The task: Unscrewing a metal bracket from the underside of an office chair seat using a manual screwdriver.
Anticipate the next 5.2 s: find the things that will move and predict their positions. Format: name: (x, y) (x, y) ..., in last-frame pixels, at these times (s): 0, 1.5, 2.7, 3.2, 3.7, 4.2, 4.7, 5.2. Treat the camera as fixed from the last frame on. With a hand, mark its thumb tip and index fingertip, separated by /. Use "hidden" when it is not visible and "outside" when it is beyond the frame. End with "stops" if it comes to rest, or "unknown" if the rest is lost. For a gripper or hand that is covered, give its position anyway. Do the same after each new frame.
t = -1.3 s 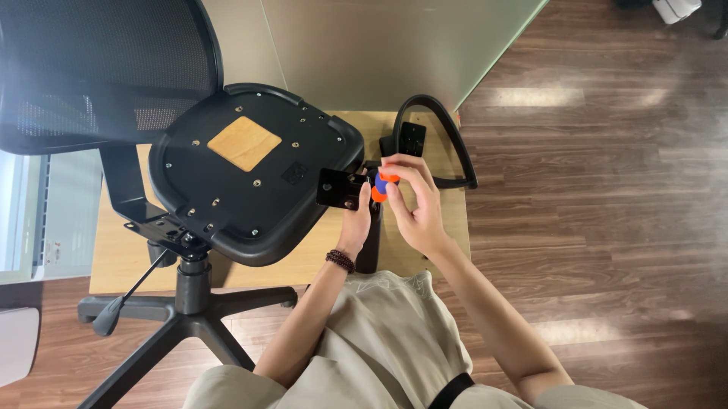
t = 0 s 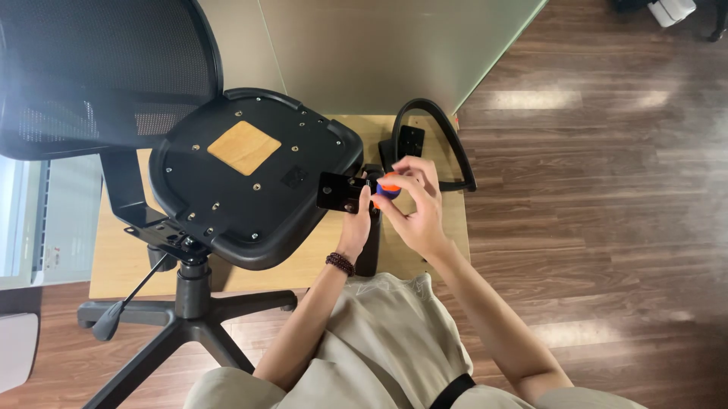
orange and blue screwdriver: (386, 190) (395, 185) (388, 193) (390, 199) (443, 187) (437, 232) (422, 244) (433, 240)
black metal bracket: (342, 193) (341, 185) (345, 179) (347, 177) (343, 177) stops
black loop armrest: (371, 229) (372, 221) (373, 216) (375, 216) (375, 210) (371, 205) stops
left hand: (366, 189)/(366, 176) (367, 182)/(370, 176) (371, 177)/(368, 158) (375, 176)/(372, 158) (371, 176)/(370, 160) stops
right hand: (376, 196)/(385, 180) (381, 190)/(400, 155) (376, 206)/(383, 190) (385, 207)/(380, 192) (426, 192)/(429, 188) (429, 235)/(438, 232) (415, 250)/(418, 240) (422, 249)/(426, 231)

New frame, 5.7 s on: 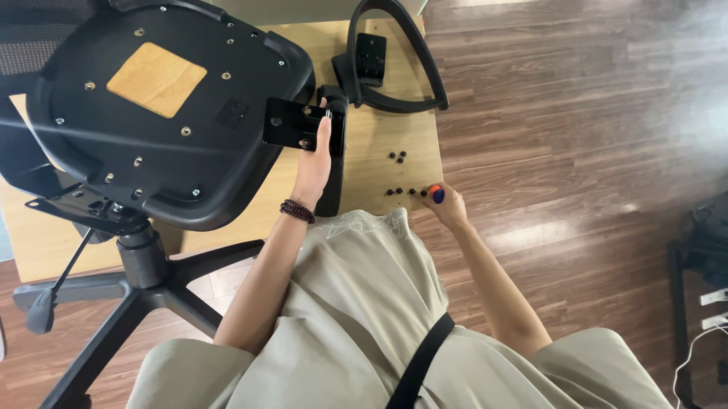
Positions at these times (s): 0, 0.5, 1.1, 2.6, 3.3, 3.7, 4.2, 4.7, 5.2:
orange and blue screwdriver: (437, 194) (424, 192) (433, 158) (449, 60) (435, 67) (430, 69) (428, 84) (424, 104) (431, 105)
black metal bracket: (292, 124) (293, 125) (298, 126) (425, 61) (416, 66) (413, 65) (410, 74) (414, 76) (418, 73)
black loop armrest: (337, 157) (337, 157) (343, 158) (345, 134) (349, 127) (351, 128) (350, 130) stops
left hand: (327, 120)/(325, 101) (325, 120)/(324, 102) (333, 123)/(332, 104) (349, 130)/(335, 109) (354, 132)/(337, 109) stops
right hand: (422, 202)/(432, 189) (408, 196)/(420, 188) (412, 159)/(421, 149) (433, 62)/(448, 60) (419, 70)/(432, 68) (413, 73)/(427, 75) (411, 78)/(423, 78) (436, 81)/(431, 85) (438, 78)/(434, 81)

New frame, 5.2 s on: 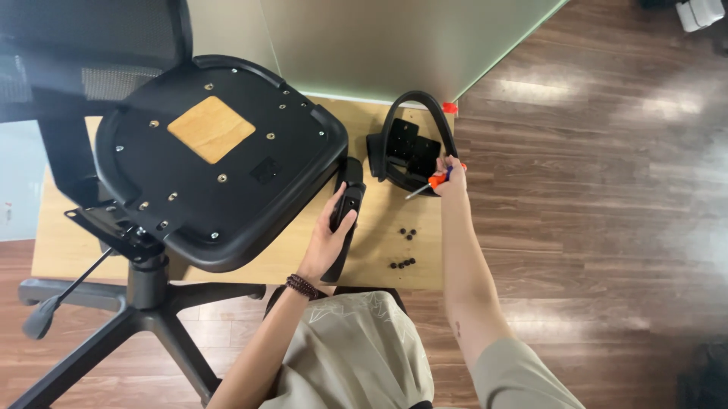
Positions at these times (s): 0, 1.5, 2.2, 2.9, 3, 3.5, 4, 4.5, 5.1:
orange and blue screwdriver: (440, 178) (440, 217) (415, 199) (415, 211) (415, 211) (428, 226) (379, 227) (381, 228) (315, 247)
black loop armrest: (347, 218) (449, 161) (442, 148) (437, 151) (435, 150) (407, 172) stops
black chair seat: (220, 160) (220, 160) (220, 160) (220, 160) (220, 160) (220, 160) (227, 161) (229, 157) (212, 147)
left hand: (355, 213)/(344, 183) (386, 193)/(416, 181) (350, 232)/(364, 222) (352, 234)/(362, 225) (350, 232)/(362, 224) (277, 237)/(283, 221) (178, 252)/(208, 241) (213, 232)/(211, 230) (218, 206)/(203, 208)
right hand: (451, 155)/(447, 156) (451, 194)/(446, 197) (431, 181)/(426, 180) (426, 183)/(418, 194) (428, 182)/(419, 193) (445, 207)/(433, 208) (365, 210)/(364, 204) (361, 217)/(360, 210) (286, 256)/(289, 207)

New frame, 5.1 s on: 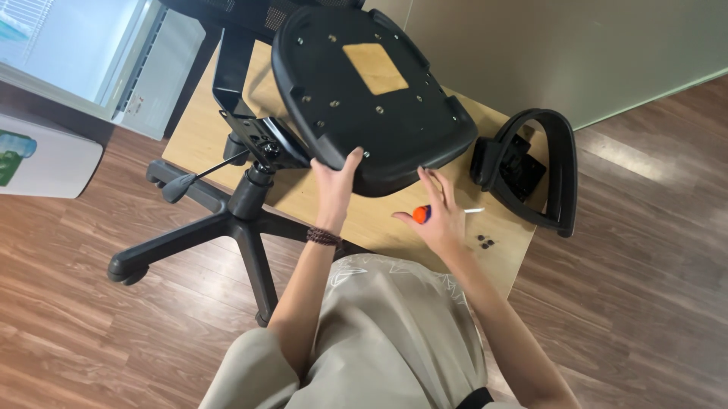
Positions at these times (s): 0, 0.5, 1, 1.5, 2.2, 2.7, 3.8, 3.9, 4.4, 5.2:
orange and blue screwdriver: (428, 214) (425, 173) (489, 144) (508, 153) (521, 153) (522, 150) (529, 155) (527, 158) (527, 156) (512, 162)
black chair seat: (373, 98) (394, 74) (429, 77) (446, 78) (469, 87) (466, 86) (473, 85) (473, 84) (472, 83) (454, 79)
bunch of black screws: hidden hidden (380, 166) (383, 170) (378, 178) (377, 182) (369, 159) (373, 160) (371, 159) hidden
left hand: (357, 149)/(336, 148) (407, 115)/(365, 125) (374, 168)/(380, 159) (382, 167)/(386, 158) (379, 176)/(378, 172) (382, 201)/(386, 167) (372, 165)/(374, 155) (373, 162)/(378, 151) (364, 172)/(369, 134) (387, 167)/(384, 146)
right hand: (396, 213)/(421, 170) (400, 173)/(420, 128) (449, 140)/(486, 101) (464, 145)/(502, 109) (476, 143)/(521, 107) (476, 141)/(520, 106) (483, 147)/(527, 111) (482, 147)/(527, 110) (481, 147)/(527, 112) (469, 153)/(513, 119)

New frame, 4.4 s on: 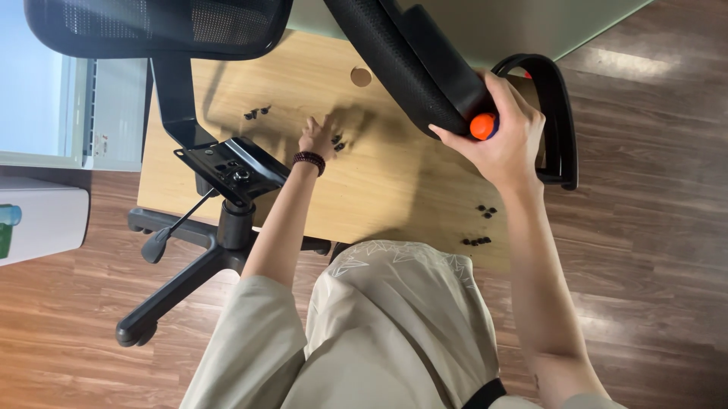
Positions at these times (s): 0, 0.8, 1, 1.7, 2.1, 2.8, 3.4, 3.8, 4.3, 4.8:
orange and blue screwdriver: (486, 126) (471, 135) (447, 144) (467, 135) (471, 135) (465, 129) (451, 124) (450, 123) (454, 137) (430, 154)
black chair seat: (406, 52) (385, 52) (352, 58) (376, 58) (388, 63) (384, 70) (380, 70) (377, 67) (365, 55) (351, 44)
bunch of black screws: (338, 142) hidden hidden (335, 140) (336, 137) (420, 164) (443, 178) (461, 189) stops
left hand: (333, 158)/(328, 115) (354, 148)/(346, 127) (351, 149)/(346, 133) (343, 148)/(337, 124) (341, 143)/(338, 130) (421, 180)/(421, 179) (447, 197)/(462, 174) (443, 210)/(450, 175) (267, 115)/(257, 88) (265, 121)/(260, 110)
right hand: (433, 125)/(475, 75) (422, 134)/(462, 86) (405, 143)/(433, 96) (417, 135)/(451, 90) (421, 133)/(455, 91) (418, 132)/(458, 86) (407, 127)/(444, 76) (406, 130)/(442, 79) (407, 140)/(439, 92) (401, 165)/(414, 107)

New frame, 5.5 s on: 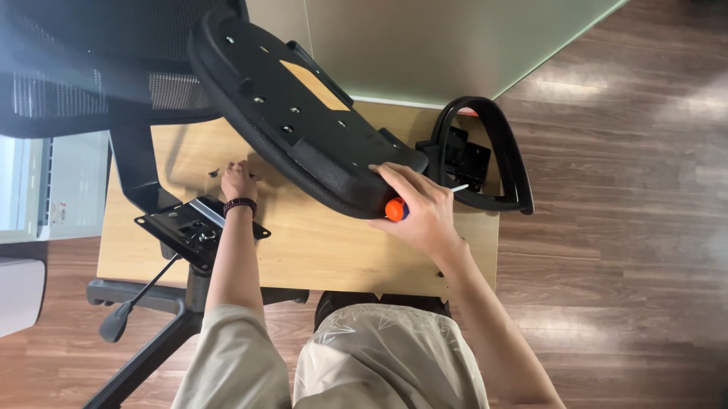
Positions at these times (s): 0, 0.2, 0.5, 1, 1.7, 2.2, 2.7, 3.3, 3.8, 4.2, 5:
orange and blue screwdriver: (399, 209) (404, 202) (405, 201) (410, 196) (432, 174) (434, 169) (408, 197) (386, 221) (398, 219) (399, 215) (395, 172)
black chair seat: (303, 115) (302, 114) (305, 113) (306, 108) (323, 99) (323, 93) (304, 109) (306, 128) (318, 125) (313, 126) (308, 122)
bunch of black screws: (233, 170) (232, 168) (219, 164) (245, 171) (246, 182) (243, 184) (242, 182) (254, 186) (261, 187) (265, 187) (380, 245)
left hand: (256, 175)/(247, 166) (260, 174)/(244, 160) (214, 163)/(210, 148) (248, 173)/(244, 160) (254, 186)/(255, 174) (257, 181)/(255, 179) (256, 181)/(254, 181) (259, 179)/(254, 174) (252, 177)/(258, 176) (262, 172)/(265, 172) (378, 238)/(380, 238)
right hand: (370, 223)/(376, 169) (370, 214)/(380, 162) (374, 210)/(381, 160) (374, 208)/(386, 156) (388, 184)/(416, 138) (388, 179)/(420, 132) (366, 203)/(386, 157) (363, 231)/(370, 180) (368, 232)/(382, 182) (365, 223)/(382, 174) (354, 185)/(380, 132)

